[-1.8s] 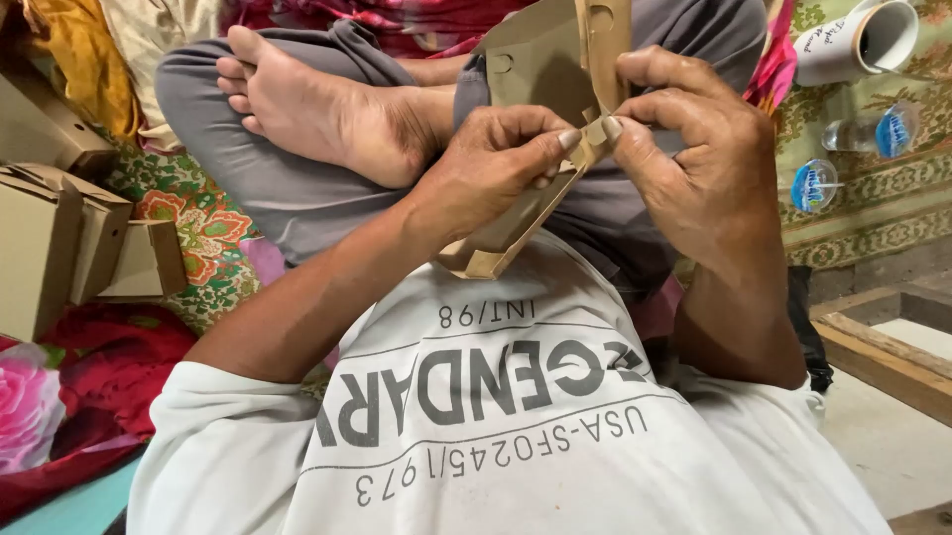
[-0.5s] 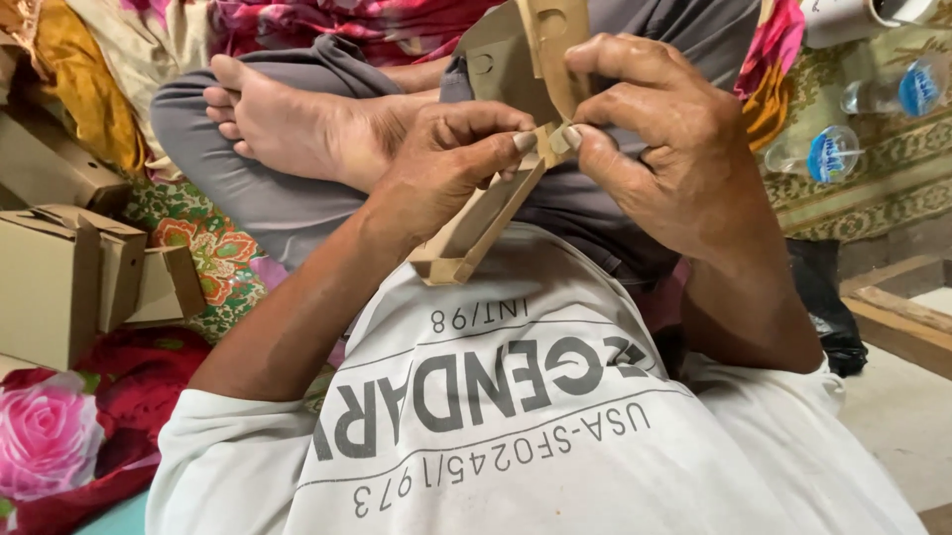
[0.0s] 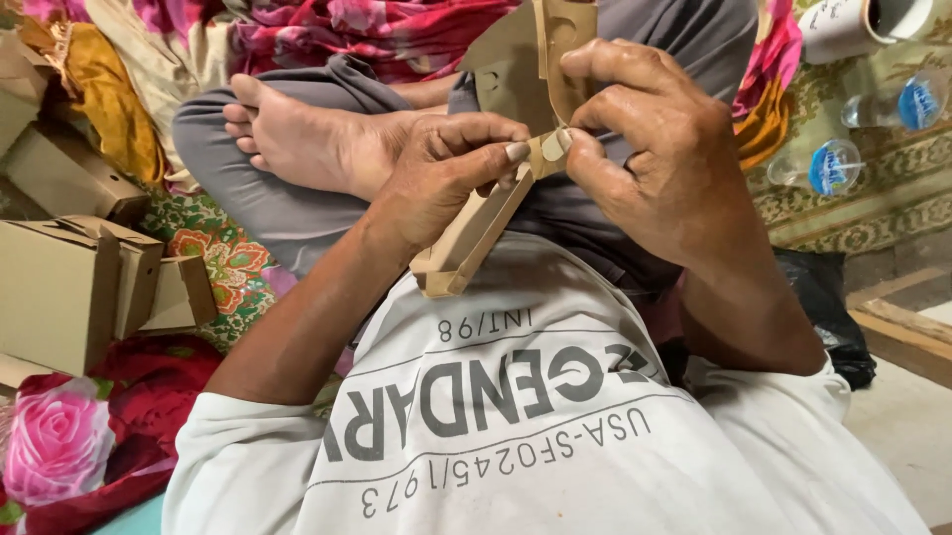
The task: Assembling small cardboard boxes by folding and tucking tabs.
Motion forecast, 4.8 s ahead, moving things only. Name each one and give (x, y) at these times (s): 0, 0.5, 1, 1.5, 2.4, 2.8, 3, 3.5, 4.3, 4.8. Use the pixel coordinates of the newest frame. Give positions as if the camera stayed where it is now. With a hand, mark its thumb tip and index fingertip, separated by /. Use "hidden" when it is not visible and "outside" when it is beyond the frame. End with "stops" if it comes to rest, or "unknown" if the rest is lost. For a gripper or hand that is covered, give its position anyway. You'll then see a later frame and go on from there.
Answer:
small brown cardboard box: (527, 116) (509, 104) (509, 111) (504, 112) (505, 115) (510, 118) (513, 114) (504, 95) (503, 97) (485, 98)
left hand: (517, 154)/(529, 151) (505, 148)/(517, 134) (504, 151)/(514, 144) (506, 146)/(516, 142) (502, 151)/(515, 148) (524, 170)/(537, 173) (516, 169)/(534, 161) (506, 146)/(527, 140) (507, 181)/(516, 170) (505, 192)/(513, 189)
right hand: (579, 142)/(583, 133) (566, 135)/(572, 125) (551, 144)/(558, 141) (547, 145)/(553, 142) (538, 135)/(550, 136) (551, 134)/(557, 135) (556, 128)/(560, 126) (553, 128)/(552, 116) (556, 83)/(550, 73) (535, 66)/(528, 53)

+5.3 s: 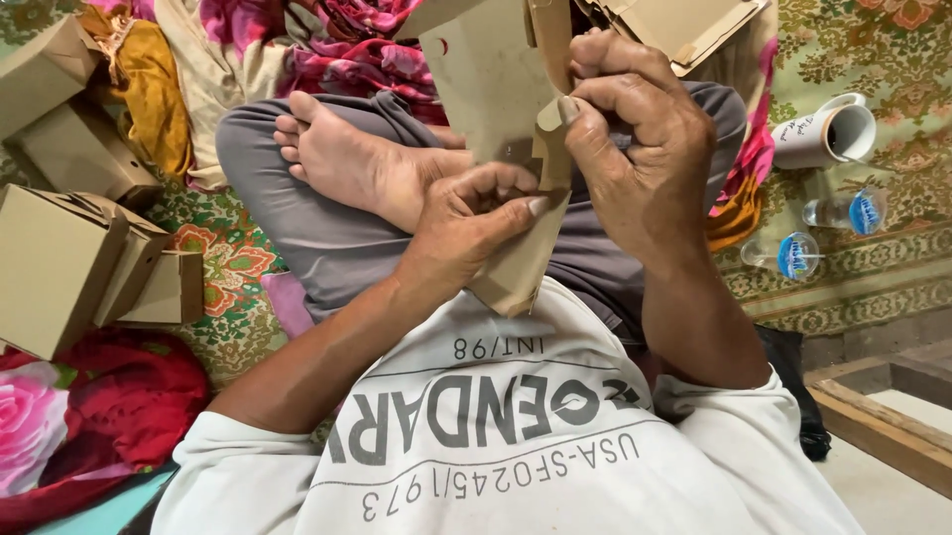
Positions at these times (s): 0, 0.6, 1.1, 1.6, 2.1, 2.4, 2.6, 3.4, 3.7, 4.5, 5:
small brown cardboard box: (521, 134) (521, 131) (521, 124) (526, 132) (528, 131) (544, 131) (559, 131) (569, 130) (561, 127) (554, 128) (549, 128)
left hand: (531, 212)/(540, 193) (551, 201)/(560, 191) (550, 189)/(563, 182) (515, 182)/(533, 164) (518, 176)/(538, 157) (533, 177)/(551, 162) (545, 176)/(563, 161) (558, 168)/(572, 162) (548, 165)/(564, 157) stops
right hand: (571, 113)/(568, 102) (573, 104)/(572, 90) (581, 101)/(579, 90) (563, 148)/(561, 133) (564, 144)/(563, 126) (586, 156)/(587, 135) (602, 159)/(604, 139) (606, 152)/(610, 132) (599, 154)/(602, 132) (600, 159)/(595, 137) (596, 154)/(597, 139)

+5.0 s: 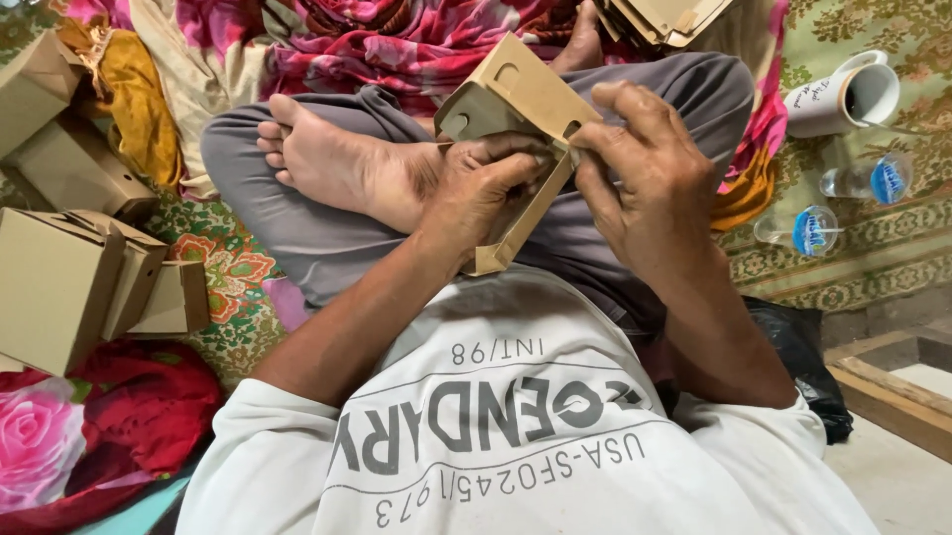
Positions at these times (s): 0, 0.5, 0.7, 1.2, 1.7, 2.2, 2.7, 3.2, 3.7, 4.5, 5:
small brown cardboard box: (533, 128) (527, 126) (526, 127) (520, 126) (519, 132) (515, 128) (548, 142) (566, 134) (561, 134) (553, 123) (556, 135)
left hand: (533, 165)/(551, 153) (535, 192)/(550, 156) (538, 175)/(536, 155) (546, 180)/(563, 156) (550, 174)/(564, 158) (538, 172)/(560, 154) (544, 167)/(566, 151) (571, 169)/(588, 153) (576, 157)/(589, 143) (571, 151)/(578, 136) (565, 163)/(568, 150)
right hand: (581, 151)/(580, 137) (580, 149)/(582, 133) (574, 149)/(581, 138) (574, 151)/(579, 137) (573, 151)/(579, 140) (571, 152)/(575, 139) (609, 175)/(622, 125) (615, 156)/(615, 129) (607, 158)/(603, 127) (609, 170)/(631, 117) (604, 213)/(620, 143)

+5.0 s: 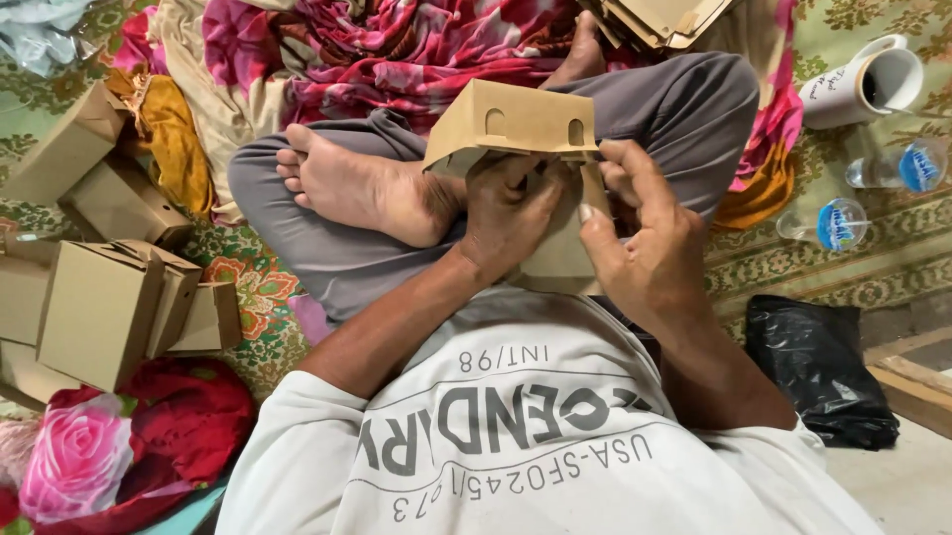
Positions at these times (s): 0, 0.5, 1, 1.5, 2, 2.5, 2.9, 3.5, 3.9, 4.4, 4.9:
small brown cardboard box: (544, 146) (544, 147) (552, 145) (555, 134) (564, 179) (558, 179) (555, 182) (543, 174) (536, 181) stops
left hand: (557, 172)/(559, 158) (556, 165)/(558, 184) (569, 168)/(584, 171) (567, 159)/(579, 154) (568, 159)/(567, 159) (563, 159)/(560, 153) (556, 153)/(557, 146) (508, 149)/(526, 170) (531, 134)/(527, 177) (516, 141)/(532, 183) (534, 147)/(523, 183)
right hand: (595, 219)/(606, 150) (609, 195)/(597, 142) (606, 164)/(587, 143) (608, 156)/(594, 136) (592, 176)/(594, 131) (596, 177)/(584, 138) (592, 181)/(578, 144) (573, 191)/(575, 131) (569, 209)/(573, 121) (565, 210)/(569, 124) (564, 213)/(567, 128)

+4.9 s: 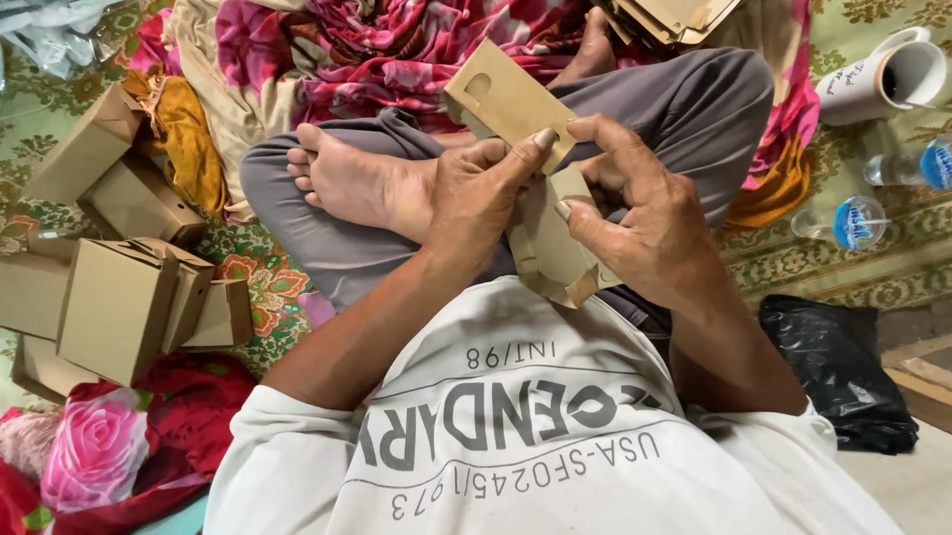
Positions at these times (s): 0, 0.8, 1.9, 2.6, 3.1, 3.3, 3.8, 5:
small brown cardboard box: (547, 181) (528, 166) (499, 170) (501, 151) (480, 192) (468, 202) (466, 166) (453, 170)
left hand: (545, 143)/(534, 180) (552, 142)/(534, 162) (463, 244)/(465, 233) (466, 226)/(475, 200) (495, 213)/(528, 231) (493, 171)/(520, 198) (505, 165)/(516, 166) (483, 159)/(495, 190)
right hand: (575, 208)/(578, 123) (566, 210)/(568, 151) (652, 100)/(592, 107) (597, 164)/(679, 72) (524, 215)/(611, 118) (529, 235)/(588, 139) (555, 214)/(588, 126) (511, 212)/(549, 148)

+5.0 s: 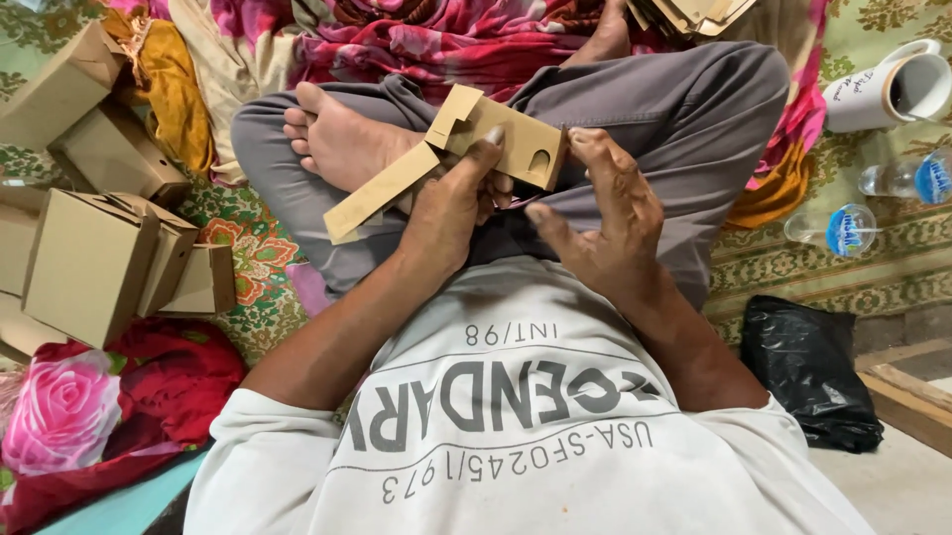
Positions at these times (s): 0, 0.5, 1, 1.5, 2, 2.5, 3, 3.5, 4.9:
small brown cardboard box: (461, 149) (404, 143) (441, 163) (452, 172) (457, 193) (477, 194) stops
left hand: (494, 140)/(503, 174) (430, 114)/(454, 132) (477, 138)/(503, 179) (513, 199)/(522, 196) (481, 144)/(494, 147) (495, 159)/(493, 125) (513, 168)/(516, 149) (507, 154)/(505, 131) (498, 142)/(493, 122)
right hand: (523, 198)/(569, 133) (553, 193)/(545, 197) (534, 177)/(537, 148) (567, 157)/(546, 131) (556, 187)/(526, 170) (561, 195)/(563, 181) (559, 175)/(561, 138) (543, 185)/(536, 174) (561, 177)/(558, 162)

